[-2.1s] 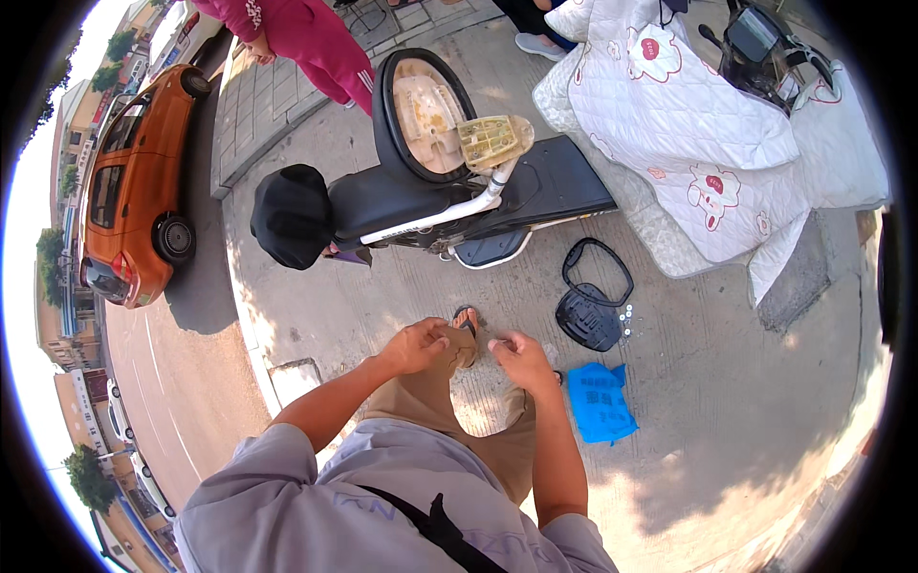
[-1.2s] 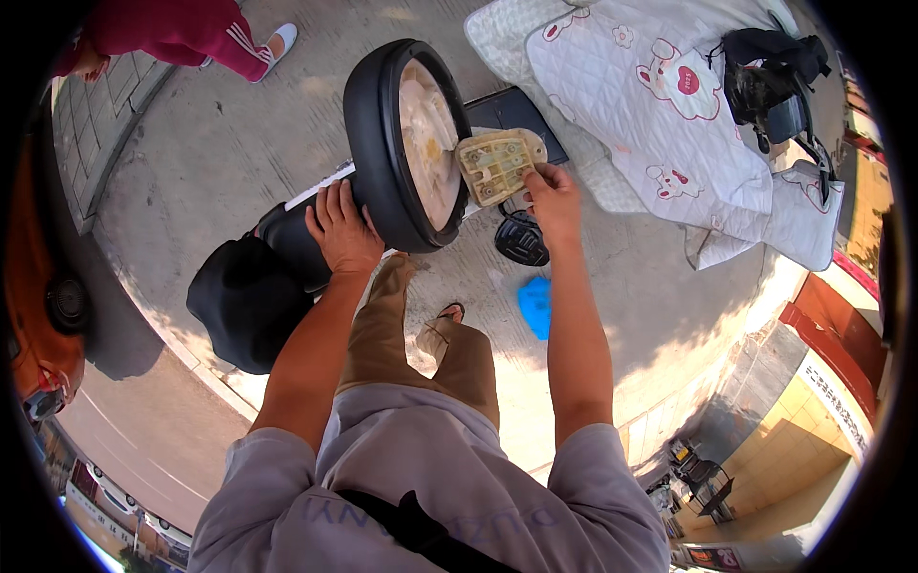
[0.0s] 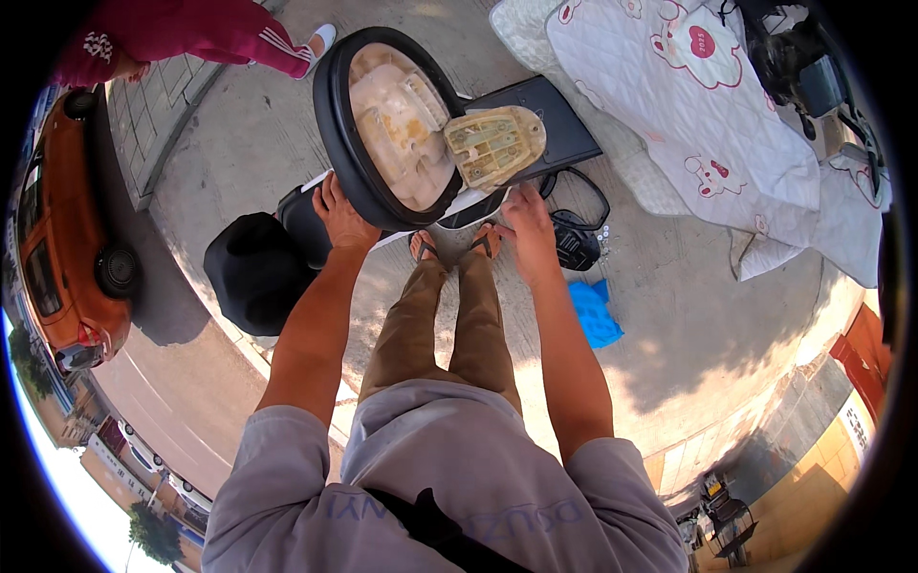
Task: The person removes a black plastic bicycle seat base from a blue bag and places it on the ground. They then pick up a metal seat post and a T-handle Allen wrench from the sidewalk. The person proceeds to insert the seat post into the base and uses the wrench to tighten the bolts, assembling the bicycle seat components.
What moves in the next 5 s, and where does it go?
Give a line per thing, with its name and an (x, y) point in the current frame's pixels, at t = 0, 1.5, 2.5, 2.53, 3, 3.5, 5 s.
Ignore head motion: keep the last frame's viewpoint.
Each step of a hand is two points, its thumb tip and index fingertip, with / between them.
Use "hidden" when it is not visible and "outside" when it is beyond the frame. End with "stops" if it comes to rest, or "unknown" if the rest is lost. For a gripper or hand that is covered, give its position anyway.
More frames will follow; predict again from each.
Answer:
left hand: (377, 205)/(351, 171) (219, 328)/(224, 327) (100, 125)/(104, 126) (97, 115)/(101, 115) (105, 82)/(108, 86) unknown
right hand: (506, 209)/(514, 188) (330, 284)/(342, 286) (175, 94)/(183, 96) (173, 86)/(180, 88) outside outside unknown

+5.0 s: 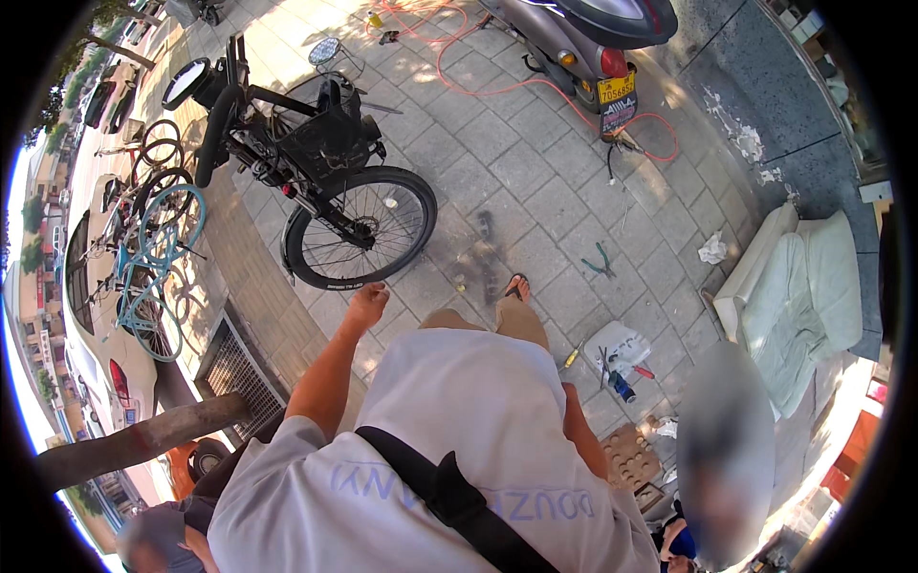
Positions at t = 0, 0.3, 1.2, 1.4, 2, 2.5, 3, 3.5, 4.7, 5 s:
silver L-shaped hex key: hidden hidden (334, 90) (334, 90) (334, 90) (334, 97) (324, 99) (347, 63) (347, 28) (332, 39)
silver L-shaped hex key: hidden hidden hidden hidden (343, 59) (343, 59) (343, 59) (345, 62) (347, 29) (326, 39)
left hand: (396, 289)/(393, 285) (439, 330)/(436, 333) (420, 57)/(412, 68) (402, 54)/(400, 66) (373, 64)/(370, 79) (363, 73)/(356, 83) (351, 76)/(345, 83) (343, 83)/(339, 88) (406, 47)/(421, 48) (450, 32)/(460, 31)
right hand: (559, 382)/(556, 390) (620, 220)/(619, 225) (477, 46)/(485, 49) (441, 39)/(447, 41) (361, 62)/(363, 62) (339, 95)/(341, 98) (331, 95)/(331, 98) (352, 58)/(351, 59) (356, 28)/(362, 26) (336, 34)/(339, 30)

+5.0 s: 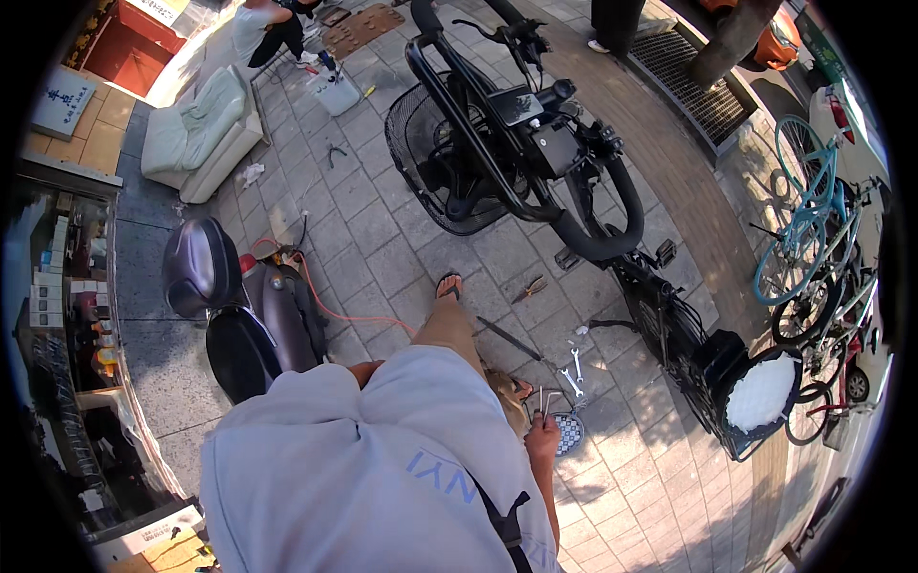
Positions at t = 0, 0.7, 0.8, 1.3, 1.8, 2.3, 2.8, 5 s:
dark T-handle socket wrench: hidden (335, 73) (335, 73) (335, 73) (335, 73) (339, 74) (336, 48) (385, 86)
dark T-handle socket wrench: hidden hidden hidden (336, 77) (336, 77) (338, 82) (329, 58) (384, 93)
silver L-shaped hex key: (542, 403) (357, 257) (336, 239) (261, 169) (266, 155) (281, 148) (280, 138) (332, 60)
silver L-shaped hex key: (549, 403) (358, 255) (336, 236) (261, 169) (265, 147) (279, 136) (281, 129) (334, 64)
left hand: (394, 369)/(387, 371) (338, 205)/(333, 172) (339, 199)/(342, 173) (270, 171)/(272, 180) (272, 154)/(273, 163) (285, 146)/(283, 154) (282, 138)/(281, 146) (329, 69)/(326, 70)
right hand: (537, 415)/(534, 424) (349, 208)/(356, 212) (340, 201)/(343, 205) (319, 102)/(326, 109) (345, 86)/(357, 85) (345, 84)/(352, 82) (343, 62)/(344, 66) (388, 106)/(391, 112)

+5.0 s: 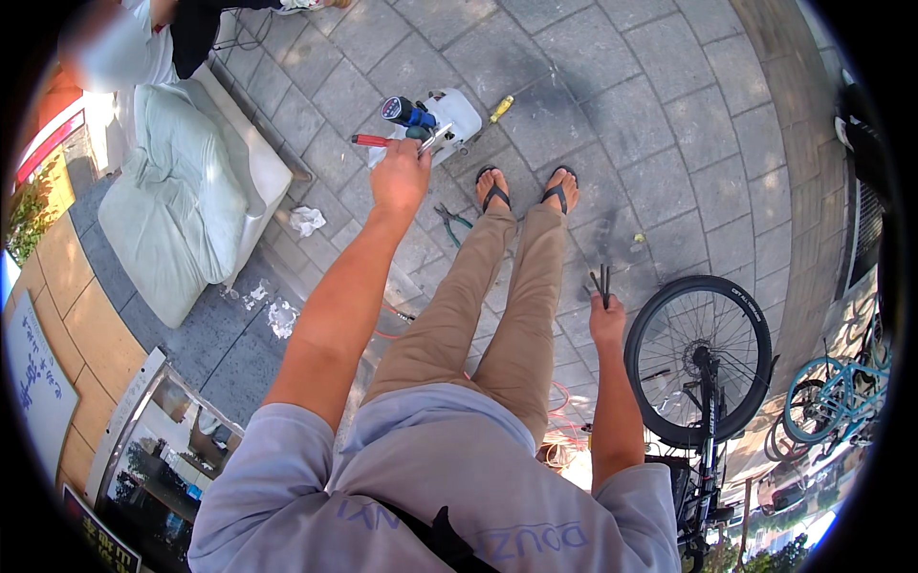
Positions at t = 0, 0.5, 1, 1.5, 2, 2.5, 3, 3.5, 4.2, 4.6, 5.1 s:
dark T-handle socket wrench: (605, 285) (621, 288) (661, 319) hidden hidden hidden hidden hidden hidden hidden hidden
dark T-handle socket wrench: (597, 285) (611, 286) (653, 317) hidden hidden hidden hidden hidden hidden hidden hidden
silver L-shaped hex key: (433, 139) (443, 148) (468, 198) hidden hidden hidden hidden hidden hidden hidden hidden
silver L-shaped hex key: (438, 138) (447, 147) (474, 197) hidden hidden hidden hidden hidden hidden hidden hidden
left hand: (428, 152)/(417, 150) (444, 162)/(423, 143) (474, 212)/(463, 229) unknown
right hand: (596, 293)/(600, 305) (610, 298)/(613, 313) (639, 313)/(634, 327) unknown

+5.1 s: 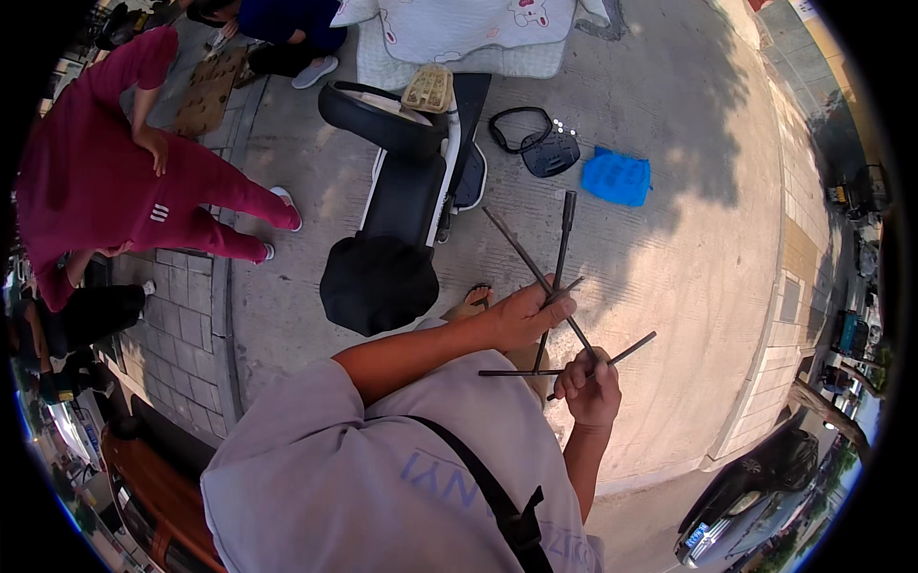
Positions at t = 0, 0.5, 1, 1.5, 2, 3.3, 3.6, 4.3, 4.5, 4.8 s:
dark T-handle socket wrench: (551, 292) (567, 99) (494, 54) (457, 42) (420, 34) (426, 22) stops
dark T-handle socket wrench: (556, 279) (464, 201) (376, 215) (384, 232) (395, 235) (430, 62) (437, 57) (432, 54) stops
silver L-shaped hex key: (569, 286) (463, 191) (360, 208) (365, 230) (376, 232) hidden hidden hidden hidden hidden
silver L-shaped hex key: (574, 284) (464, 184) (359, 206) (365, 229) (376, 231) hidden hidden hidden hidden hidden
left hand: (571, 308)/(558, 310) (479, 198)/(486, 211) (369, 197)/(390, 201) (372, 217)/(390, 217) (385, 222)/(401, 223) (417, 41)/(431, 42) (421, 37)/(431, 33) stops
right hand: (602, 356)/(581, 355) (640, 133)/(621, 150) (523, 44)/(531, 62) (479, 22)/(492, 35) (423, 17)/(443, 26) outside outside/(419, 10) outside/(403, 2) outside outside/(413, 3)

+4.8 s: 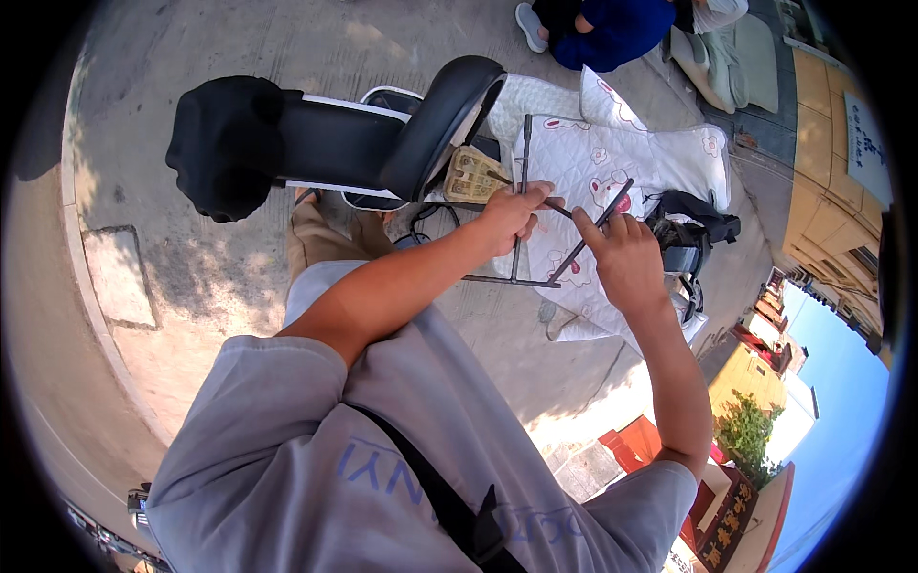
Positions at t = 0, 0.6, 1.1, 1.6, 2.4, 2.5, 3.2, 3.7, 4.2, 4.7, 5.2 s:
left hand: (546, 189)/(552, 194) (547, 190)/(552, 196) (547, 190)/(553, 197) (548, 192)/(556, 199) (552, 193)/(557, 202) (550, 192)/(555, 201) (553, 185)/(557, 202) (555, 193)/(558, 203) (563, 197)/(561, 205) (556, 192)/(558, 202) (565, 198)/(563, 206)
right hand: (601, 243)/(586, 208) (606, 247)/(594, 241) (609, 241)/(597, 216) (585, 237)/(600, 257) (590, 236)/(587, 227) (594, 245)/(580, 221) (584, 257)/(574, 246) (589, 255)/(581, 232) (592, 229)/(579, 270) (603, 254)/(587, 234) (584, 231)/(591, 268)

